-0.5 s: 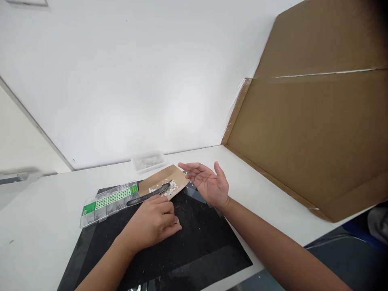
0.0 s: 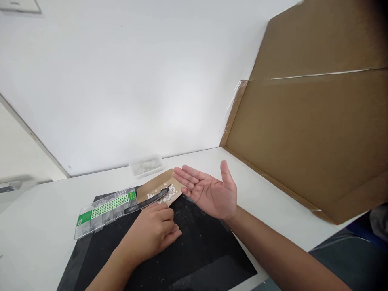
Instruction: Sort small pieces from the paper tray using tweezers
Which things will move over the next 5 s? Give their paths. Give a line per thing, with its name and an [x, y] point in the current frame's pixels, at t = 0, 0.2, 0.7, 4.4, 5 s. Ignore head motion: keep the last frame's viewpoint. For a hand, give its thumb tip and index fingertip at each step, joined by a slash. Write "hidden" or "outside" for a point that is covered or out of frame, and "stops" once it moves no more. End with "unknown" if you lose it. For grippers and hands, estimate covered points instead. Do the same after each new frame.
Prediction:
left hand: [181, 229]/[173, 234] [180, 227]/[174, 234] [180, 228]/[174, 232] [150, 199]/[154, 190] [150, 199]/[154, 193]

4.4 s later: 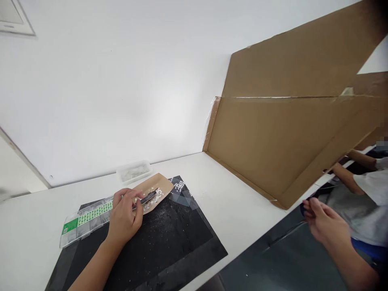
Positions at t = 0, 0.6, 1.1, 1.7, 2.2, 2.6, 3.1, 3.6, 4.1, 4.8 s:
brown paper tray: [152, 192] [152, 192] [151, 193] [156, 197] [154, 202] [154, 203] stops
black tweezers: [141, 202] [140, 203] [140, 202] [142, 206] [140, 209] [142, 212] [136, 197] [136, 199] [134, 198] [137, 194]
left hand: [138, 201]/[142, 193] [138, 202]/[142, 195] [149, 212]/[147, 208] [150, 220]/[147, 225] [144, 207]/[145, 203] [145, 212]/[145, 209] [139, 199]/[139, 197] [140, 201]/[137, 200] [139, 199]/[137, 197] [137, 199]/[139, 195]

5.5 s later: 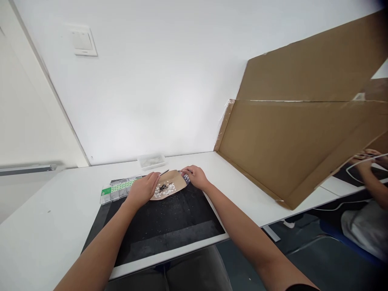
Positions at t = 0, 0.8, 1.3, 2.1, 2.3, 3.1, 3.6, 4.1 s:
black tweezers: [158, 175] [164, 183] [162, 181] [161, 181] [161, 180] [159, 180] [148, 172] [154, 171]
small clear plastic piece: hidden hidden hidden [153, 158] [153, 158] [150, 159] [156, 157] [164, 175]
left hand: [159, 178]/[160, 176] [164, 184]/[162, 186] [160, 183]/[160, 186] [160, 184]/[159, 185] [159, 183]/[159, 184] [159, 183]/[158, 183] [149, 173]/[149, 164] [161, 175]/[164, 175]
right hand: [184, 170]/[181, 173] [155, 161]/[150, 151] [147, 167]/[144, 164] [151, 158]/[152, 157] [151, 157]/[152, 156] [147, 158]/[149, 157] [156, 156]/[159, 158] [165, 174]/[168, 174]

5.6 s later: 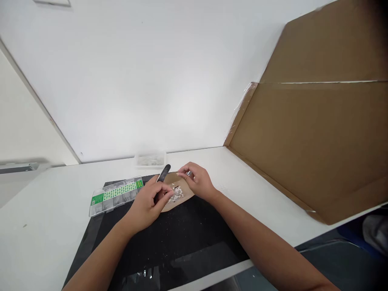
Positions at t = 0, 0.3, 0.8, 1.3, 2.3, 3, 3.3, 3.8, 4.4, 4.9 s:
black tweezers: [160, 180] [171, 195] [172, 203] [172, 191] [169, 184] [169, 184] [168, 181] [168, 181] [167, 183] [167, 185]
small clear plastic piece: [178, 174] [178, 173] [179, 174] [180, 172] [177, 180] [171, 183] [174, 178] [174, 179] [171, 181] [175, 178]
left hand: [172, 193]/[172, 196] [176, 207]/[180, 207] [181, 213]/[182, 214] [172, 200]/[181, 195] [171, 186]/[171, 201] [168, 187]/[172, 194] [168, 186]/[172, 192] [167, 188]/[176, 181] [168, 184]/[173, 188] [170, 186]/[175, 193]
right hand: [179, 173]/[179, 173] [180, 173]/[180, 173] [181, 173]/[180, 173] [182, 172]/[181, 173] [179, 179]/[181, 185] [175, 180]/[179, 187] [175, 179]/[179, 187] [176, 179]/[178, 185] [174, 178]/[175, 183] [177, 177]/[178, 183]

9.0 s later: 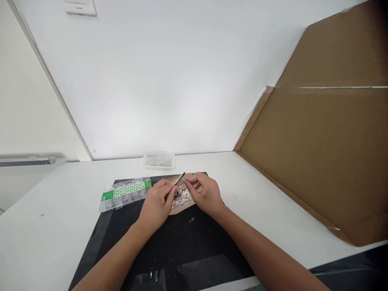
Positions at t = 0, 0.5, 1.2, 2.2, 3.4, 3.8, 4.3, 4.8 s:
left hand: [176, 187]/[180, 191] [177, 188]/[182, 190] [177, 188]/[182, 188] [177, 189]/[182, 188] [176, 189]/[182, 181] [176, 189]/[182, 184] stops

